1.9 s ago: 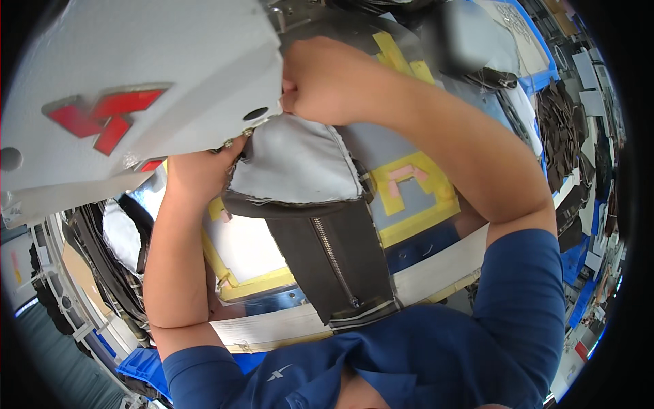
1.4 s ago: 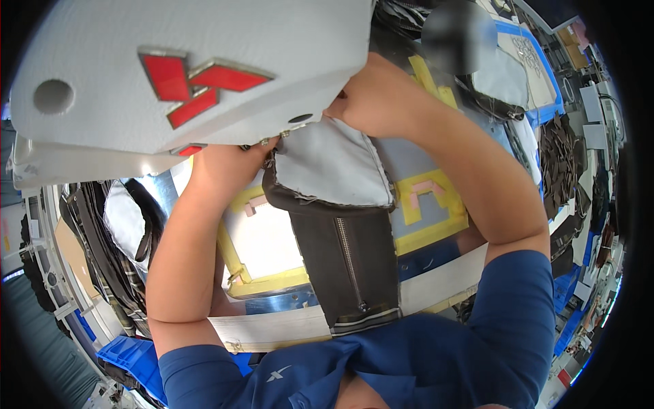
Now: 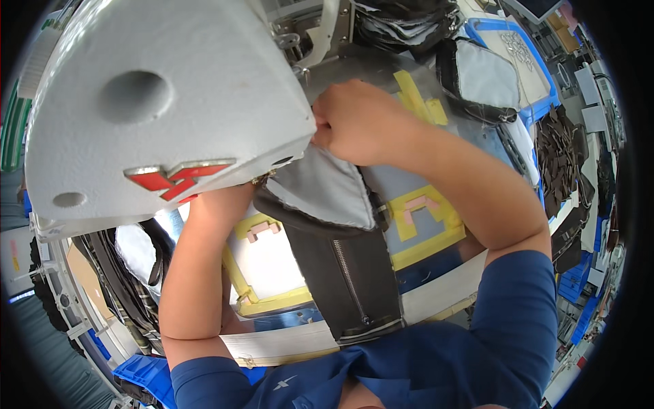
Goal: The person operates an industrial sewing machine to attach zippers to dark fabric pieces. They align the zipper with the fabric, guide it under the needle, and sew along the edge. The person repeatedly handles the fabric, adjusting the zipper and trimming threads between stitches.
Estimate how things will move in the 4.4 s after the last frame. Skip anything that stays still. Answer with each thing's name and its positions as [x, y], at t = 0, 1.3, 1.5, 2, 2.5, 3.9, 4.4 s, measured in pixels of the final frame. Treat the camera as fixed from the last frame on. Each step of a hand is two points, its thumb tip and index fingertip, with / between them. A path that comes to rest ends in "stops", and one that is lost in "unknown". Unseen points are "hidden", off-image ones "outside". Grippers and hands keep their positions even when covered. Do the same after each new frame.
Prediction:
dark zippered bag panel with pouch and plaid lining: [341, 258] [333, 278] [331, 281] [329, 281] [326, 277] [344, 266] [345, 254]
left hand: [249, 170]/[249, 155] [316, 259]/[305, 200] [314, 260]/[303, 202] [311, 261]/[301, 203] [309, 256]/[300, 198] [322, 256]/[325, 197] [324, 241]/[329, 210]
right hand: [320, 135]/[334, 130] [322, 140]/[312, 129] [316, 141]/[308, 127] [318, 140]/[306, 127] [305, 143]/[298, 124] [331, 125]/[336, 121] [327, 127]/[339, 123]

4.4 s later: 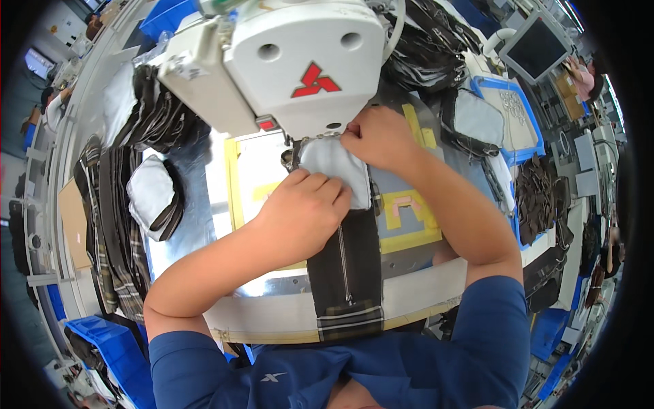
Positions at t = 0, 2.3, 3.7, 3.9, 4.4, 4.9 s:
dark zippered bag panel with pouch and plaid lining: [342, 240] [328, 175] [366, 238] [369, 244] [376, 225] [361, 234]
left hand: [329, 221]/[339, 194] [265, 29]/outside [348, 248]/[358, 224] [346, 260]/[367, 236] [334, 251]/[355, 250] [333, 272]/[354, 267]
right hand: [348, 136]/[356, 136] [327, 314]/[308, 284] [416, 285]/[379, 209] [389, 272]/[377, 192] [368, 241]/[351, 189] [366, 259]/[358, 212]

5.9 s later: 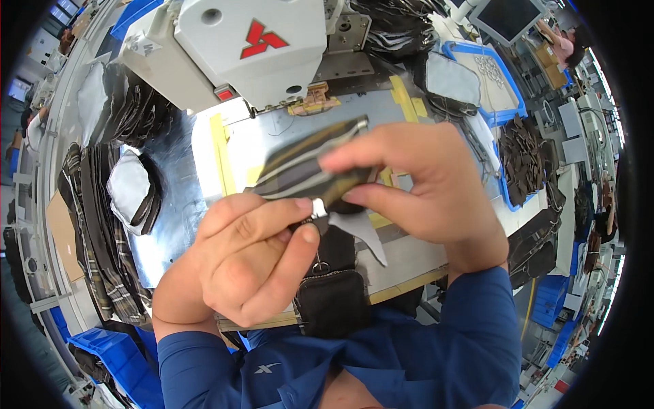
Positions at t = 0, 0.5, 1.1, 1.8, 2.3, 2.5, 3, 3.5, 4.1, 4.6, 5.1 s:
dark zippered bag panel with pouch and plaid lining: [329, 204] [319, 215] [320, 224] [322, 228] [317, 251] [311, 224] [316, 249] [309, 245] [336, 216] [336, 207] [335, 197]
left hand: [287, 234]/[311, 234] [318, 253]/[326, 261] [319, 276]/[286, 257] [292, 252]/[303, 243] [307, 278]/[321, 220] [325, 252]/[321, 180] [325, 214]/[330, 199] [332, 194]/[330, 177] [323, 151]/[299, 129] [330, 197]/[315, 129] [334, 205]/[319, 132]
right hand: [356, 203]/[332, 156] [353, 222]/[341, 207] [358, 248]/[351, 229] [362, 262]/[355, 249] [346, 228]/[349, 215] [339, 200]/[343, 183] [345, 216]/[340, 199] [340, 193]/[342, 170] [331, 130]/[349, 134] [328, 124]/[346, 126] [333, 164]/[335, 126]

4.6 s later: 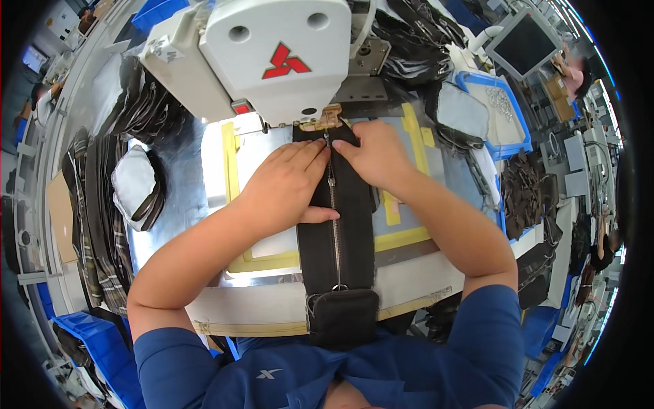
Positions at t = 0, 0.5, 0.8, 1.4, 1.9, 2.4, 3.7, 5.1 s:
small dark leather tab: hidden hidden hidden hidden hidden [504, 173] [338, 151] [328, 143]
left hand: [331, 216]/[324, 149] [335, 225]/[328, 153] [335, 227]/[328, 153] [333, 228]/[327, 154] [321, 222]/[323, 147] [323, 218]/[325, 148] [341, 225]/[343, 183] [328, 209]/[320, 155]
right hand: [337, 145]/[354, 149] [338, 185]/[344, 149] [334, 198]/[336, 156] [335, 201]/[337, 156] [385, 169]/[390, 141] [502, 175]/[509, 181] [353, 164]/[343, 148] [343, 163]/[339, 156]

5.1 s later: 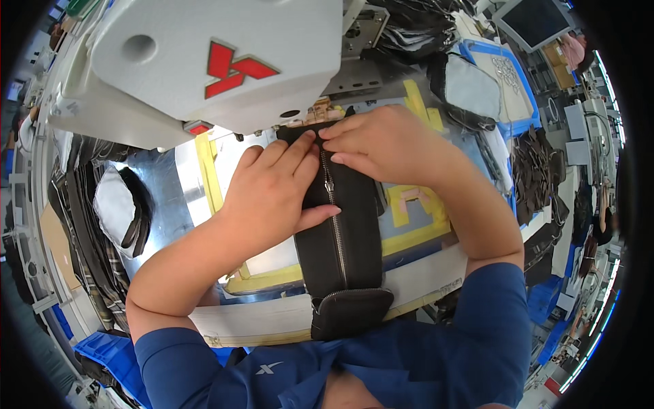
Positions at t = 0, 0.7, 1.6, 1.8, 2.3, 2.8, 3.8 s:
dark zippered bag panel with pouch and plaid lining: [336, 225] [319, 226] [314, 227] [314, 228] [336, 225] [332, 217] [340, 223]
small dark leather tab: [320, 135] [300, 134] [295, 137] [293, 138] [319, 137] [322, 138] [328, 138]
silver metal D-ring: hidden hidden hidden hidden hidden [504, 75] [330, 147]
left hand: [327, 211]/[312, 150] [316, 215]/[291, 151] [310, 220]/[286, 154] [308, 219]/[286, 151] [325, 221]/[313, 147] [327, 207]/[312, 148] [335, 216]/[332, 161]
right hand: [340, 158]/[335, 148] [317, 153]/[324, 146] [318, 164]/[313, 147] [318, 166]/[315, 153] [344, 169]/[341, 158] [503, 79]/[502, 72] [342, 140]/[333, 135]

